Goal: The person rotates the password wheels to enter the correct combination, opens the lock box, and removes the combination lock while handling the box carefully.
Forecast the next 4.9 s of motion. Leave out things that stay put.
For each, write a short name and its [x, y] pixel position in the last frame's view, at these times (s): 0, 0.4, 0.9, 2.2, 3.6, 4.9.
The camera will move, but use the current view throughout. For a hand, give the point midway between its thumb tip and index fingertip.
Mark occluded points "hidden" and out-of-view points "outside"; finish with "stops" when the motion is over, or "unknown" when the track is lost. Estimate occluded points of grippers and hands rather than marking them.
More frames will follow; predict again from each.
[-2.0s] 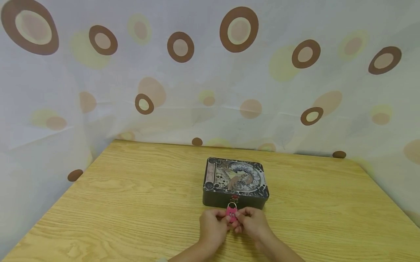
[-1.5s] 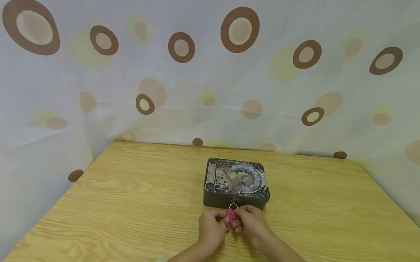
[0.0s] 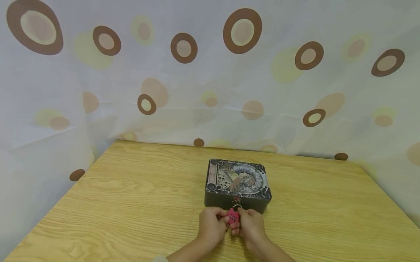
pink combination padlock: [234, 216] [234, 216] [234, 215] [235, 213] [240, 220] [254, 227]
left hand: [234, 214] [234, 214] [234, 213] [234, 210] [240, 218] [253, 224]
right hand: [241, 208] [242, 208] [243, 207] [246, 206] [249, 212] [260, 222]

